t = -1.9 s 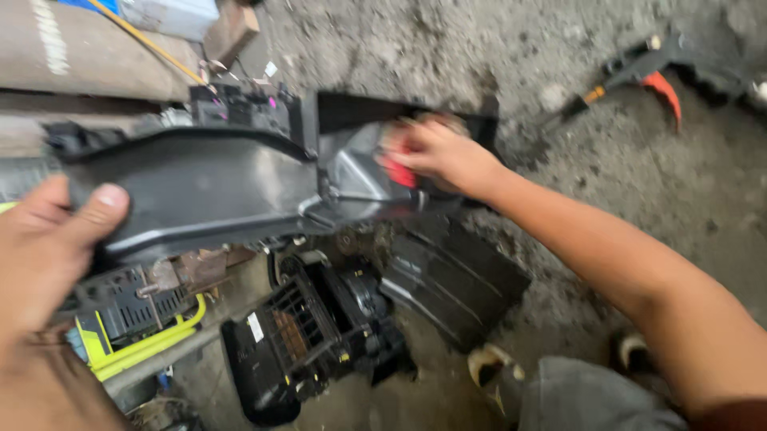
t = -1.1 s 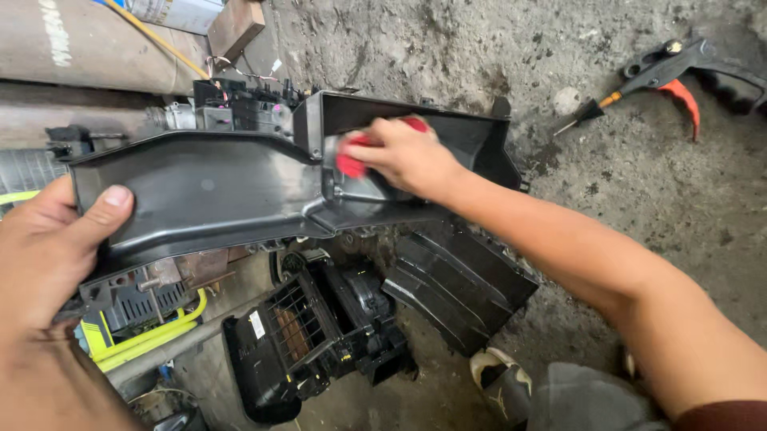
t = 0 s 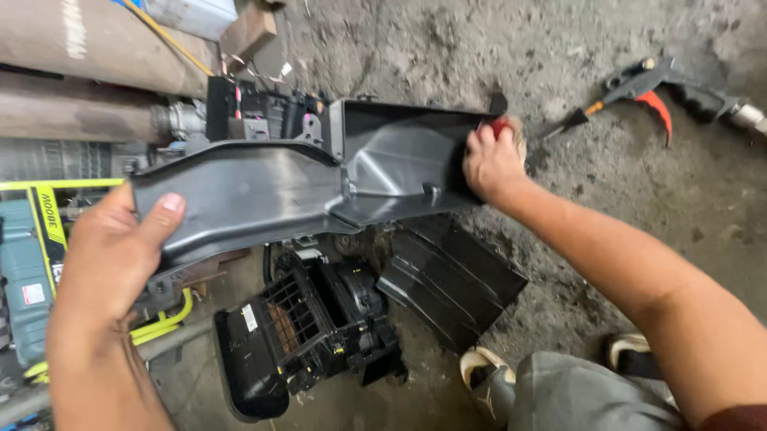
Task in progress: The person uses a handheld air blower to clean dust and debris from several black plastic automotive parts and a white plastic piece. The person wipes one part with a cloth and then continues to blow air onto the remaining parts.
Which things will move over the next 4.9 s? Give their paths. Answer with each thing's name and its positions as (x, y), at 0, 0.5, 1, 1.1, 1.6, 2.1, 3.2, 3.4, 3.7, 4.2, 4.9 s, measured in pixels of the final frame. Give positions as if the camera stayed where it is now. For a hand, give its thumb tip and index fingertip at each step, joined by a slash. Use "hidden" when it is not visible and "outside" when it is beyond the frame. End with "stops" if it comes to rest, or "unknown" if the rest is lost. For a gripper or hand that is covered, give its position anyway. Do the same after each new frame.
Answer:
long black plastic duct housing: (314, 180) (310, 175) (308, 192) (312, 192) (324, 211) (342, 232) (358, 259) (361, 264) (367, 265) (366, 272) (365, 270)
red and yellow cloth: (503, 134) (382, 152) (512, 117) (508, 121) (763, 304) stops
air blow gun with red trigger: (647, 81) (647, 81) (647, 81) (647, 81) (647, 81) (608, 155) (525, 347) (508, 344) (532, 372) (586, 287) (570, 245)
left hand: (176, 198)/(184, 185) (170, 200)/(175, 198) (178, 229)/(184, 219) (182, 231)/(186, 220) (184, 260)/(191, 239) (207, 281)/(212, 261) (224, 316)/(225, 297) (228, 324)/(226, 294) (228, 324)/(229, 294) (236, 333)/(229, 300) (248, 334)/(231, 302)
right hand: (474, 162)/(479, 161) (384, 164)/(369, 146) (470, 149)/(472, 137) (471, 161)/(476, 153) (593, 178)/(611, 158) (627, 180)/(631, 165) (513, 360)/(511, 334) (508, 349)/(505, 330) (518, 378)/(511, 344) (566, 301)/(575, 297) (562, 257)/(571, 258)

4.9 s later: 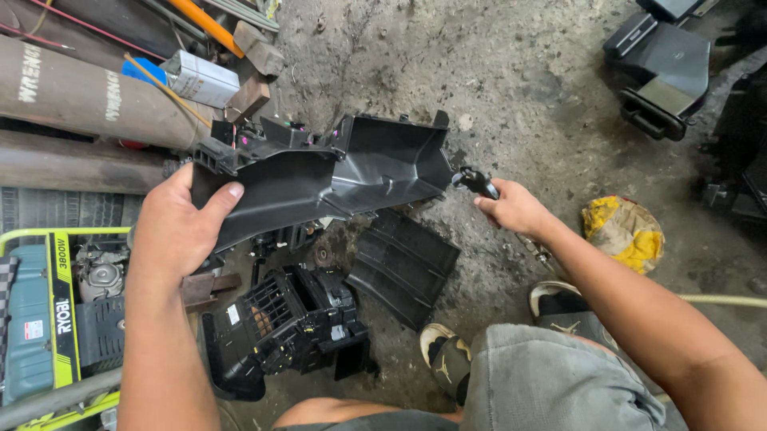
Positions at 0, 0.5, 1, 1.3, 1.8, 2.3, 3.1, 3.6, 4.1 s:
long black plastic duct housing: (321, 174) (322, 159) (332, 44) outside outside outside (445, 172) stops
air blow gun with red trigger: (476, 182) (460, 174) (458, 193) (501, 164) (473, 196) (469, 188) (373, 183) (305, 201) (325, 151)
ribbed curved black plastic cover: (403, 268) (403, 268) (403, 268) (403, 268) (403, 268) (403, 268) (339, 219) (305, 223) (281, 218)
left hand: (236, 189)/(226, 173) (222, 167)/(215, 157) (271, 50)/(246, 58) outside (712, 47)/(706, 30) unknown
right hand: (477, 201)/(485, 203) (466, 208)/(468, 207) (464, 240)/(449, 197) (492, 208)/(490, 190) (482, 221)/(474, 196) (477, 211)/(478, 196) (374, 233)/(391, 229) (304, 266)/(322, 265) (328, 209)/(346, 210)

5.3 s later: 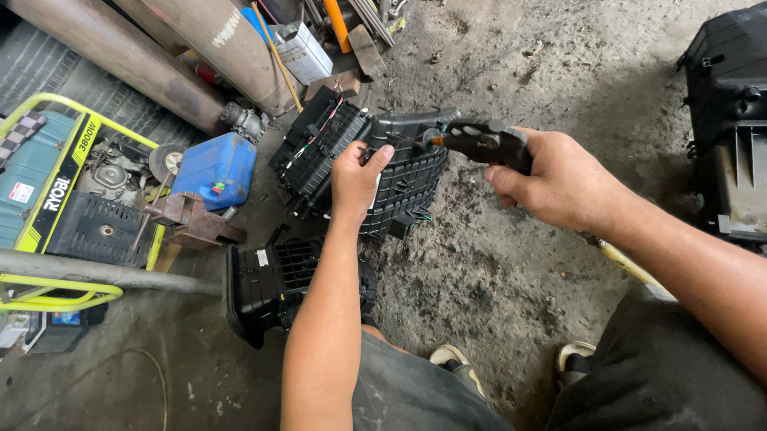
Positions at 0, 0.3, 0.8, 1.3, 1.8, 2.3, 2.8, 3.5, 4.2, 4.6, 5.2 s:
air blow gun with red trigger: (488, 142) (489, 143) (504, 130) (517, 120) (488, 140) (480, 146) (478, 156) (467, 168) (482, 151) (507, 128) (479, 150)
ribbed curved black plastic cover: (404, 174) (402, 170) (393, 162) (391, 158) (404, 164) (415, 170) (413, 164) (405, 159) (395, 152) (383, 153) (380, 170)
left hand: (388, 149)/(381, 158) (369, 143)/(369, 147) (339, 140)/(344, 138) (332, 140)/(337, 136) (354, 139)/(359, 140) (375, 140)/(383, 147) (365, 137)/(376, 143) (349, 138)/(361, 141) (333, 137)/(347, 143) (312, 141)/(326, 140) (319, 145)/(331, 149)
right hand: (484, 175)/(491, 172) (486, 172)/(493, 168) (505, 161)/(513, 156) (518, 151)/(523, 144) (490, 172)/(493, 162) (480, 178)/(489, 172) (478, 184)/(492, 182) (466, 198)/(480, 193) (488, 179)/(497, 173) (517, 159)/(522, 149) (485, 180)/(493, 177)

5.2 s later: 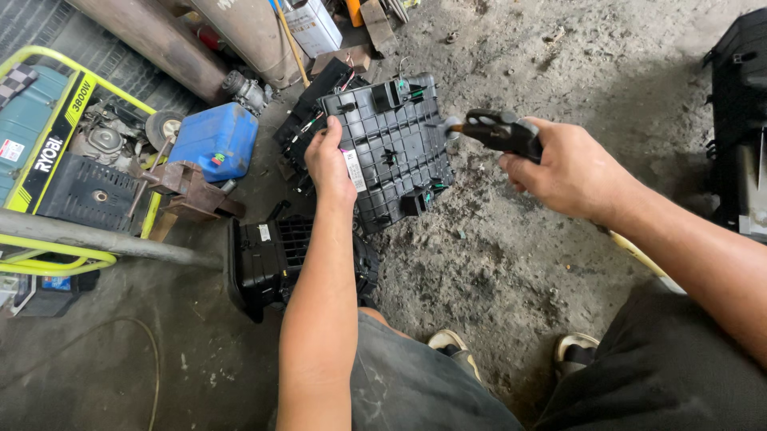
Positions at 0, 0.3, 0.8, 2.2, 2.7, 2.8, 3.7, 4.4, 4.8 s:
air blow gun with red trigger: (501, 133) (500, 146) (480, 153) (461, 153) (475, 157) (477, 155) (490, 153) (505, 153) (528, 129)
ribbed curved black plastic cover: (389, 151) (389, 151) (382, 144) (437, 195) (450, 196) (453, 194) (437, 171) (399, 135) (393, 131)
left hand: (331, 119)/(342, 124) (335, 117)/(347, 116) (331, 109)/(340, 108) (433, 176)/(428, 142) (449, 175)/(451, 148) (452, 174)/(455, 147) (416, 140)/(414, 129) (353, 116)/(352, 111) (326, 114)/(333, 112)
right hand: (506, 164)/(513, 162) (500, 177)/(507, 168) (489, 184)/(498, 170) (493, 173)/(517, 138) (641, 410)/(607, 381) (639, 409)/(595, 380) (501, 183)/(497, 179) (488, 179)/(520, 207) (510, 156)/(541, 186)

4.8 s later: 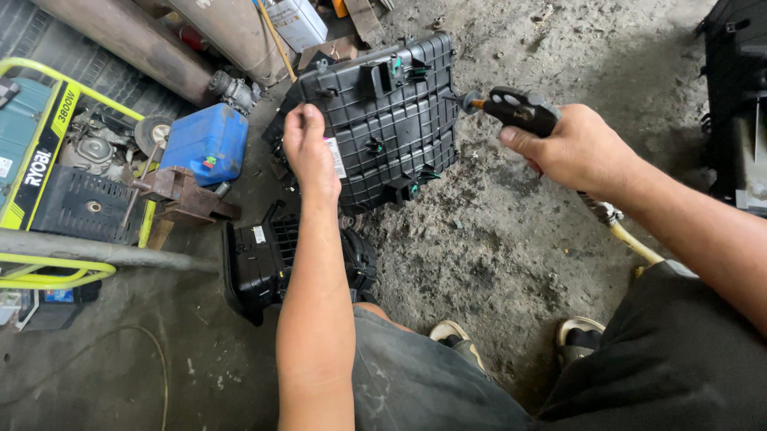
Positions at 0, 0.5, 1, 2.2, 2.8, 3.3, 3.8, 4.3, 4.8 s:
air blow gun with red trigger: (520, 111) (523, 111) (505, 131) (507, 132) (486, 152) (509, 131) (519, 121) (498, 148) (497, 154)
ribbed curved black plastic cover: (381, 122) (376, 114) (383, 112) (373, 107) (380, 107) (364, 105) (351, 103) (359, 109) (356, 107)
left hand: (309, 108)/(317, 105) (290, 109)/(301, 110) (304, 108)/(315, 110) (294, 112)/(303, 109) (307, 108)/(314, 108) (280, 114)/(291, 112) (263, 118)/(277, 114) (273, 117)/(287, 117) (271, 118)/(283, 114)
right hand: (502, 141)/(537, 171) (508, 140)/(544, 168) (491, 159)/(533, 187) (494, 160)/(533, 185) (475, 182)/(510, 193) (497, 158)/(539, 182) (505, 148)/(541, 168) (489, 177)/(537, 200) (487, 182)/(536, 201)

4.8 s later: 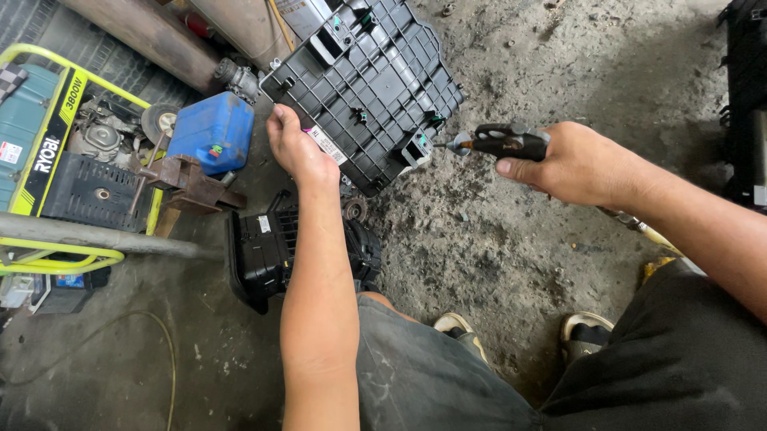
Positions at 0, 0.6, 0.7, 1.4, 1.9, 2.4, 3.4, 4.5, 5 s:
air blow gun with red trigger: (508, 142) (506, 145) (505, 146) (497, 156) (510, 132) (539, 107) (496, 156) (518, 116) (512, 126)
ribbed curved black plastic cover: (363, 93) (370, 93) (375, 91) (365, 90) (363, 110) (364, 109) (368, 105) (399, 140) (417, 145)
left hand: (276, 105)/(288, 101) (289, 101)/(300, 99) (295, 99)/(306, 98) (278, 115)/(290, 110) (278, 140)/(296, 137) (277, 140)/(295, 135) (274, 130)/(285, 122) (323, 101)/(334, 91) (389, 113)/(389, 105)
right hand: (498, 172)/(547, 192) (491, 174)/(537, 192) (489, 175)/(535, 191) (482, 185)/(509, 190) (497, 162)/(531, 173) (524, 136)/(556, 159) (484, 184)/(513, 194) (500, 153)/(528, 162) (496, 158)/(522, 164)

